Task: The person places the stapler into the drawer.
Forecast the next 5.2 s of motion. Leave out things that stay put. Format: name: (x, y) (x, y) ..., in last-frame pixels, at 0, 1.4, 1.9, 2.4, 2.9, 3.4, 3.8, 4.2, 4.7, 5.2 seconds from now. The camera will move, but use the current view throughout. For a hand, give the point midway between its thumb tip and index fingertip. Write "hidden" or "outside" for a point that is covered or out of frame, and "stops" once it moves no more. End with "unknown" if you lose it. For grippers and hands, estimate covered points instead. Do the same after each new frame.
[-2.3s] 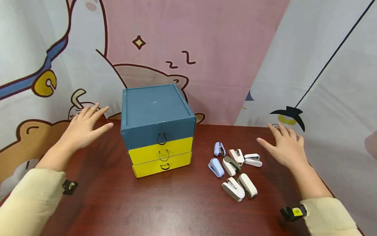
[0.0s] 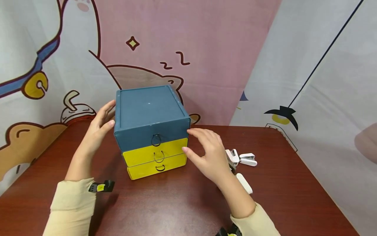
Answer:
teal drawer with ring handle: (153, 134) (154, 139) (157, 146) (158, 153) stops
right hand: (189, 141) (160, 155) (165, 168) (168, 179) (169, 182) (180, 179) (214, 161) (218, 161) (216, 162) (214, 165)

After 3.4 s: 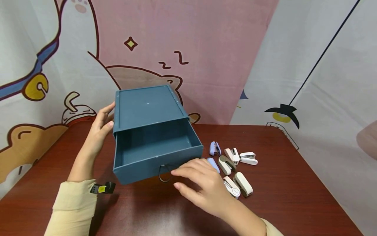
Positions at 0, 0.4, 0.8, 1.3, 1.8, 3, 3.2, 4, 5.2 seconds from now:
light blue mini stapler: (213, 165) (213, 165) (213, 165) (213, 165) (211, 168) (214, 155) (215, 152) (213, 135) (183, 128)
right hand: (177, 179) (213, 160) (218, 160) (216, 162) (214, 164) (218, 152) (218, 148) (218, 131) (186, 124)

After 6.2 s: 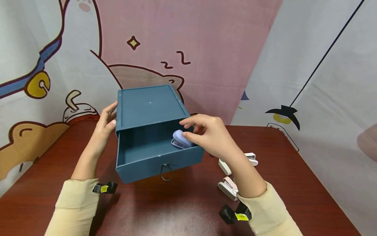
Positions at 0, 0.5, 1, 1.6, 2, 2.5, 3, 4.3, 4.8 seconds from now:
white mini stapler: (252, 159) (252, 159) (252, 159) (252, 159) (252, 159) (252, 159) (249, 159) (250, 147) (246, 142)
right hand: (186, 130) (204, 127) (226, 135) (242, 142) (247, 147) (251, 153) (251, 156) (254, 145) (249, 139)

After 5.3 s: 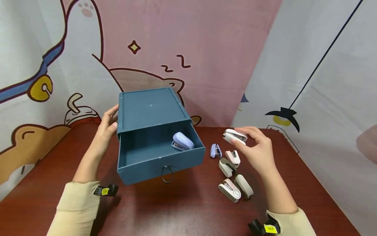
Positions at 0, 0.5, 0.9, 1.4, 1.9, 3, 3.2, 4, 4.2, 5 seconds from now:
white mini stapler: (235, 138) (216, 133) (198, 130) (176, 134) (168, 139) (169, 150) stops
right hand: (238, 135) (219, 131) (199, 129) (178, 134) (168, 140) (187, 136) (196, 139) (228, 142) (232, 142) (240, 148)

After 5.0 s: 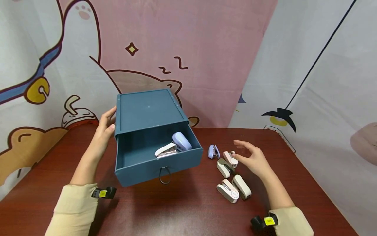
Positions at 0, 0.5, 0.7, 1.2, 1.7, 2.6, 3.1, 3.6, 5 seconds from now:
pink and white mini stapler: (230, 159) (230, 159) (230, 159) (230, 158) (231, 157) (233, 153) (230, 148) (226, 142) (174, 128)
right hand: (238, 148) (238, 154) (238, 155) (236, 157) (236, 157) (237, 153) (234, 148) (230, 141) (178, 128)

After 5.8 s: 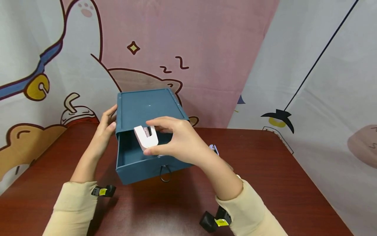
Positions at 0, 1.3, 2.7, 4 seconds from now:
teal drawer with ring handle: (159, 155) (159, 155) (159, 155) (156, 142)
pink and white mini stapler: (146, 138) (138, 155) stops
right hand: (149, 138) (148, 141) (173, 176) (164, 156)

